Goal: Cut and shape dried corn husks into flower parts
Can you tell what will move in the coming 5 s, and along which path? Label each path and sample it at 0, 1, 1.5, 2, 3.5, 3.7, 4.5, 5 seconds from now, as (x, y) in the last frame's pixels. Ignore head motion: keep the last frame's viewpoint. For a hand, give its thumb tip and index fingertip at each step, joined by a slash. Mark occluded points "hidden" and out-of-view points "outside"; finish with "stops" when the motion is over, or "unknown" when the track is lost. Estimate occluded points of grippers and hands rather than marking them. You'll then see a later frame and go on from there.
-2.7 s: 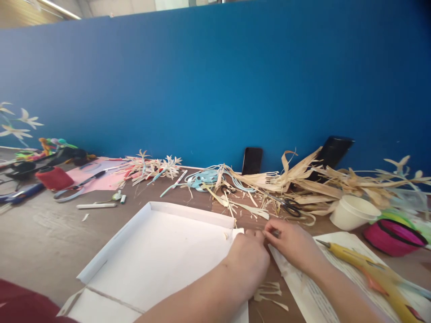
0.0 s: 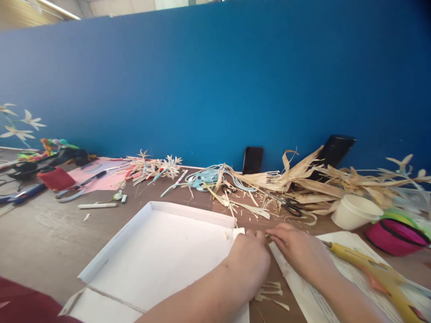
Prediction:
small pale corn husk piece: (267, 236) hidden hidden hidden (266, 231) (273, 226) (277, 226) (267, 204)
left hand: (261, 263)/(258, 257) (259, 257)/(259, 254) (264, 247)/(264, 241) (262, 250)/(260, 246) (256, 233)/(256, 236) (264, 231)/(264, 233) (276, 231)/(274, 232) (264, 207)/(264, 213)
right hand: (275, 236)/(267, 236) (282, 248)/(268, 239) (281, 249)/(269, 240) (282, 248)/(269, 238) (286, 235)/(283, 215) (283, 226)/(278, 222) (283, 224)/(280, 229) (273, 199)/(271, 201)

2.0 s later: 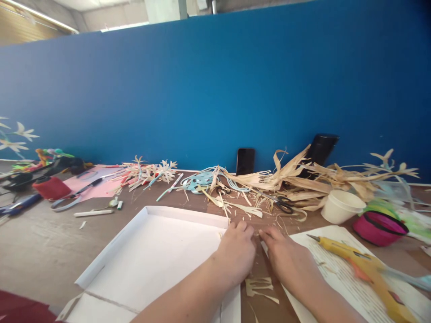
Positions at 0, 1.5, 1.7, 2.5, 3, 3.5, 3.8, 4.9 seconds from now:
small pale corn husk piece: hidden (258, 229) (263, 223) (266, 223) (257, 203) (256, 210) (255, 212) (259, 214)
left hand: (253, 247)/(252, 244) (248, 232)/(248, 234) (255, 229)/(255, 231) (265, 228)/(264, 230) (254, 206)/(254, 212) (256, 212)/(257, 216) (259, 213)/(259, 217) (258, 209)/(257, 216)
right hand: (273, 244)/(261, 236) (276, 232)/(273, 213) (272, 223)/(268, 219) (270, 221)/(269, 226) (261, 198)/(260, 200) (259, 203)/(258, 203) stops

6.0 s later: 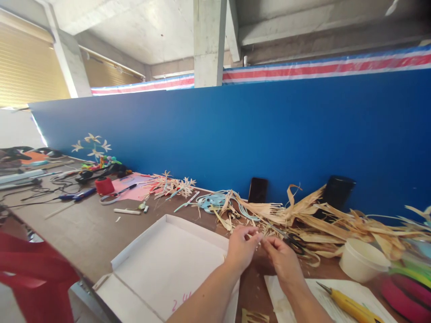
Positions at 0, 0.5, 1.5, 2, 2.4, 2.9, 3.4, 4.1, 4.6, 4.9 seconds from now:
small pale corn husk piece: (260, 239) (257, 242) (252, 240) (251, 238) (257, 241) (257, 238) (259, 243) (263, 245) (262, 244) (260, 243)
left hand: (260, 235)/(259, 230) (258, 234)/(257, 239) (253, 234)/(246, 237) (246, 220)/(250, 228) (257, 237)/(253, 241) (250, 223)/(254, 233) (258, 236)/(255, 240) (261, 239)/(261, 247) stops
right hand: (261, 238)/(262, 244) (252, 243)/(254, 251) (247, 246)/(252, 256) (250, 243)/(253, 253) (250, 243)/(252, 253) (257, 238)/(255, 239) (266, 233)/(260, 228) (265, 235)/(264, 237) (264, 234)/(261, 235) (262, 235)/(260, 232)

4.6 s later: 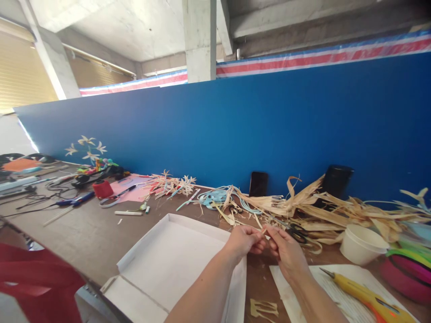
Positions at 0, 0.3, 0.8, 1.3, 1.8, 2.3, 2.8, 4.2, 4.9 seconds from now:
small pale corn husk piece: (266, 236) (264, 235) (266, 234) (268, 237) (267, 237) (266, 248) (265, 246) (269, 245) (261, 230)
left hand: (267, 233)/(264, 239) (267, 231)/(265, 238) (266, 232)/(264, 237) (269, 237)/(266, 240) (266, 240)/(267, 246) (263, 250)/(265, 256) (264, 247)/(265, 253) (271, 241)/(269, 244) (265, 231)/(262, 229)
right hand: (268, 226)/(265, 227) (266, 227)/(264, 224) (271, 225)/(267, 220) (269, 228)/(270, 229) (303, 207)/(299, 205) (316, 270)/(316, 277) (301, 264)/(304, 272) (274, 249)/(273, 244) (302, 228)/(294, 225)

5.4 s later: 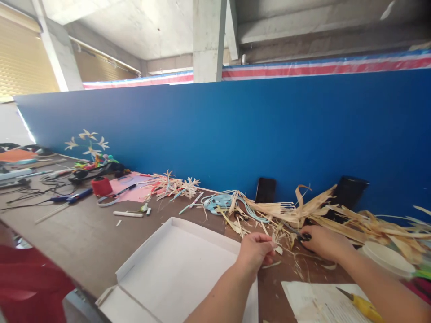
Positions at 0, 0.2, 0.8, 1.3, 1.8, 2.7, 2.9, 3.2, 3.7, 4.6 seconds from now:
small pale corn husk piece: (275, 245) (274, 246) (263, 231) (268, 232) (268, 231) (289, 261) (290, 260) (292, 259) (293, 259) (274, 235)
black-handled scissors: (300, 236) (299, 233) (297, 252) (291, 260) (288, 262) (303, 256) (306, 255) (308, 254) (310, 253) (288, 263)
left hand: (278, 245)/(272, 242) (276, 242)/(271, 240) (263, 225)/(260, 229) (270, 231)/(265, 228) (269, 232)/(264, 231) (290, 268)/(288, 266) (293, 262)/(292, 265) (292, 261)/(292, 263) (293, 261)/(295, 260) (277, 236)/(273, 238)
right hand: (305, 240)/(301, 238) (297, 236)/(293, 235) (292, 253)/(285, 247) (287, 261)/(279, 253) (284, 262)/(278, 255) (290, 259)/(292, 244) (291, 259)/(294, 244) (295, 256)/(295, 243) (299, 255)/(297, 241) (283, 264)/(276, 254)

